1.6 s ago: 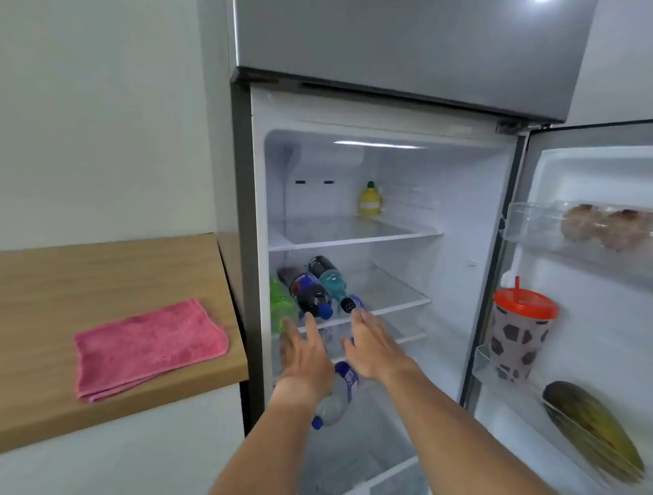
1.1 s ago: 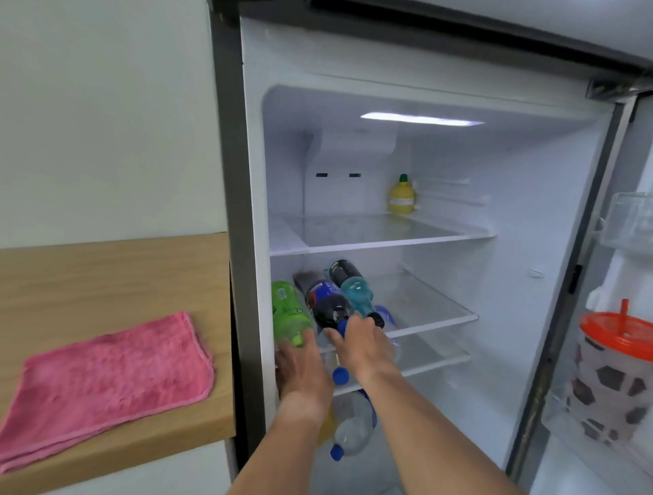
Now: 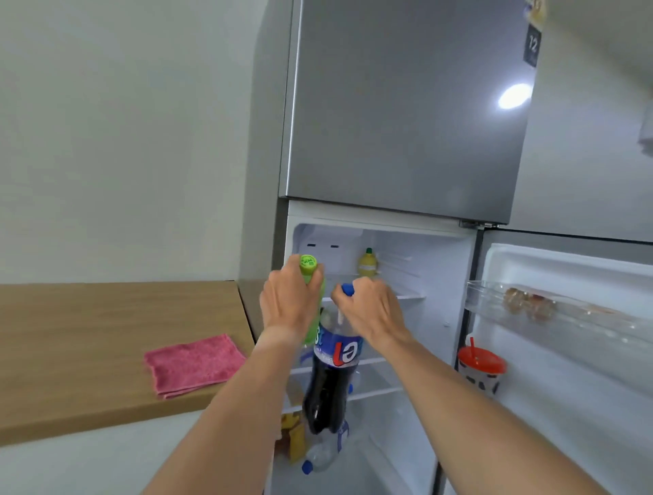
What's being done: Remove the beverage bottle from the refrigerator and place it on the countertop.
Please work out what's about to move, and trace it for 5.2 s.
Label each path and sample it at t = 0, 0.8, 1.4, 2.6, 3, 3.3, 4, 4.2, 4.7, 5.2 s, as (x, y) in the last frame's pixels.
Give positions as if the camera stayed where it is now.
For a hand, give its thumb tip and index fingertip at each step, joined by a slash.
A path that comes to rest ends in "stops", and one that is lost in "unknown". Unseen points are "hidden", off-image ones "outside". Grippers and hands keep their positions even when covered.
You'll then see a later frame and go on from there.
green tea bottle: (312, 306) (137, 296) (142, 298) (144, 288) stops
cola bottle with blue label: (334, 367) (195, 264) (199, 278) stops
blue syrup bottle with black label: (330, 328) (330, 328) (330, 328) (330, 328) (330, 328) (329, 328) (350, 328) (362, 321) (292, 295) (145, 302)
left hand: (319, 260)/(307, 269) (156, 223)/(136, 241) (157, 237)/(138, 248) (319, 379)/(315, 382) (317, 373)/(302, 359) (315, 367)/(304, 355) (319, 376)/(316, 377) (319, 366)/(314, 369) (199, 370)/(195, 364) (64, 383)/(74, 380)
right hand: (338, 284)/(354, 309) (192, 185)/(213, 210) (187, 205)/(209, 220) (362, 363)/(373, 357) (334, 352)/(348, 341) (335, 345)/(342, 342) (355, 309)/(366, 310) (364, 273)/(379, 275) (287, 191)/(307, 205) (134, 202)/(160, 208)

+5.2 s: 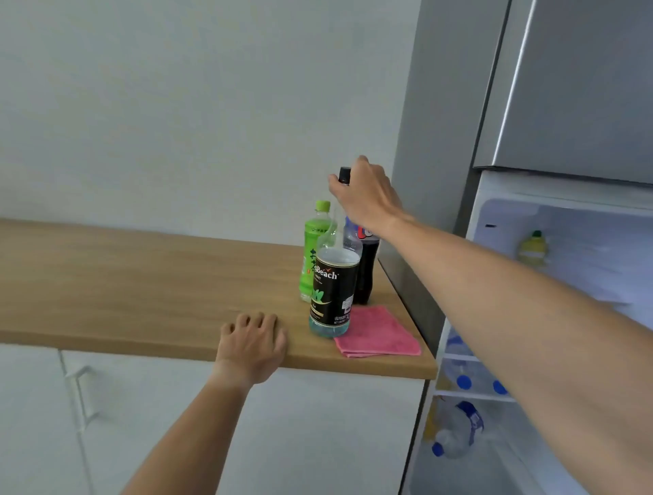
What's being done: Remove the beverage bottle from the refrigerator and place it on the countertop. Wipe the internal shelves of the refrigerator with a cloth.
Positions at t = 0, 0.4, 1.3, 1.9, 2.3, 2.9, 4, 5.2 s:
blue syrup bottle with black label: (337, 267) (303, 263) (297, 263) (297, 263) (297, 263) hidden hidden hidden
pink cloth: (379, 332) (379, 332) (362, 327) (390, 352) (500, 373) (549, 353) (532, 336) (496, 324)
left hand: (282, 326)/(277, 323) (282, 323)/(272, 322) (281, 323)/(268, 319) (312, 367)/(304, 358) (486, 401)/(491, 400) (468, 344)/(452, 333) (453, 324)/(439, 319) (452, 324)/(438, 319)
right hand: (334, 173)/(353, 180) (295, 176)/(312, 183) (318, 334)/(342, 308) (371, 353)/(371, 330) (499, 386)/(495, 361) (538, 354)/(537, 332) (519, 329)/(514, 322) (486, 319)/(489, 313)

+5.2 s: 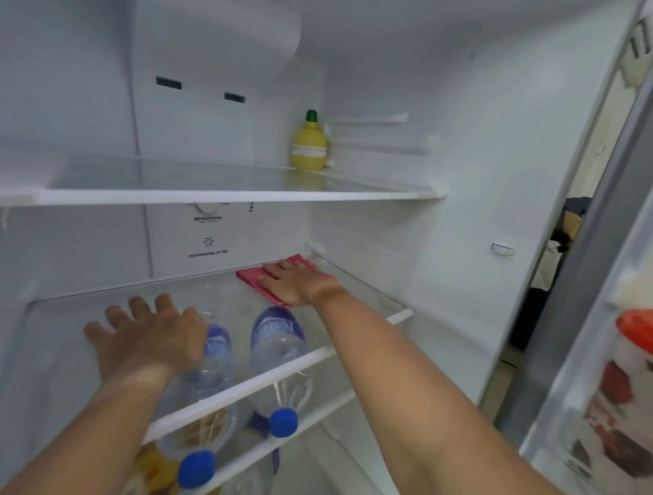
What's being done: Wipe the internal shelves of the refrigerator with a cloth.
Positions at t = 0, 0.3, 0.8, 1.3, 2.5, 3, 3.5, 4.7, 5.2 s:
pink cloth: (281, 279) (322, 284) (271, 323) (275, 285) (354, 301) (247, 349) (364, 311) (171, 291) (291, 268)
left hand: (182, 312)/(161, 308) (184, 313)/(158, 308) (183, 312)/(158, 302) (187, 311)/(161, 298) (184, 312)/(163, 310) (100, 355)/(81, 351) (122, 349)/(75, 335) (113, 359)/(74, 345) (111, 365)/(75, 358)
right hand: (259, 276)/(268, 263) (294, 279)/(305, 266) (224, 320)/(235, 296) (241, 280)/(254, 265) (317, 293)/(338, 278) (190, 359)/(197, 323) (331, 301)/(341, 289) (138, 290)/(142, 274) (267, 263)/(278, 254)

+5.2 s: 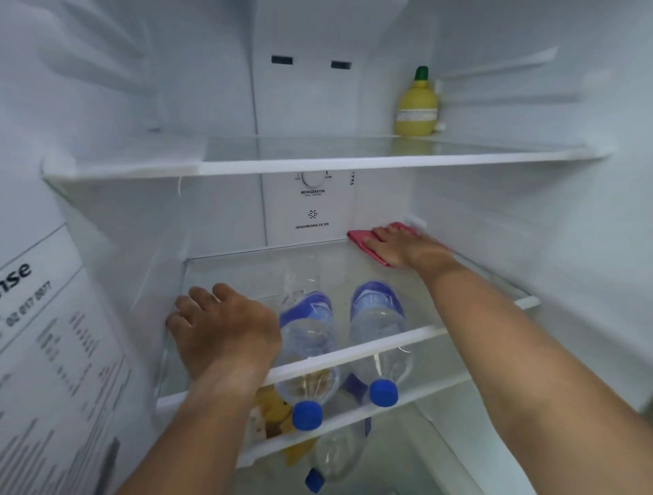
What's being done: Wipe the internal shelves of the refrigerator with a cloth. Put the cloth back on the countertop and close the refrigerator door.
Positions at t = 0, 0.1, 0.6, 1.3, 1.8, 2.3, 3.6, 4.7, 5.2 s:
pink cloth: (390, 243) (407, 241) (453, 272) (324, 371) outside hidden hidden hidden hidden
left hand: (241, 315)/(216, 306) (240, 313)/(217, 306) (247, 295)/(210, 293) (246, 327)/(209, 295) (249, 444)/(243, 377) outside unknown
right hand: (366, 237)/(376, 228) (378, 235)/(390, 228) (419, 262)/(428, 252) (301, 329)/(303, 305) (267, 423)/(259, 366) unknown

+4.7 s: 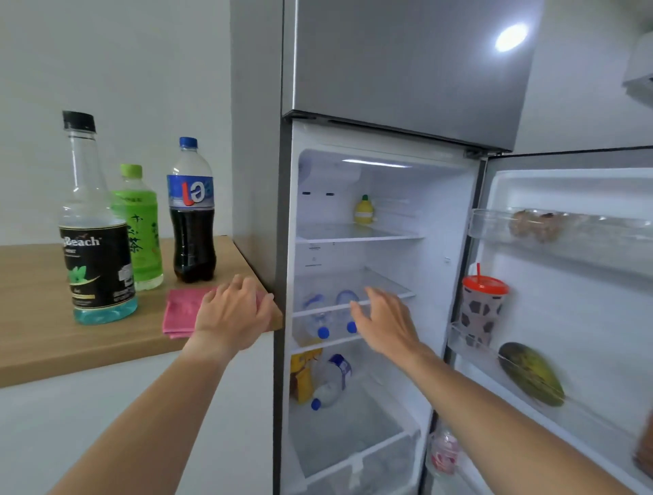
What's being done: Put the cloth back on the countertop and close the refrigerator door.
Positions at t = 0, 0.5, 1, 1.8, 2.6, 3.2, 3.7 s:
lower refrigerator door: (561, 322) outside outside (464, 333) (391, 310) (384, 294) (385, 299)
left hand: (268, 294)/(256, 296) (292, 332)/(271, 317) (291, 327)/(277, 303) (209, 313)/(201, 316) (199, 306)/(192, 316) (192, 309)/(188, 326) (197, 308)/(190, 326)
right hand: (353, 302)/(364, 294) (531, 410)/(563, 404) (466, 399)/(505, 378) (256, 319)/(287, 274) (288, 293)/(301, 241) (291, 282)/(298, 243) (289, 282)/(296, 246)

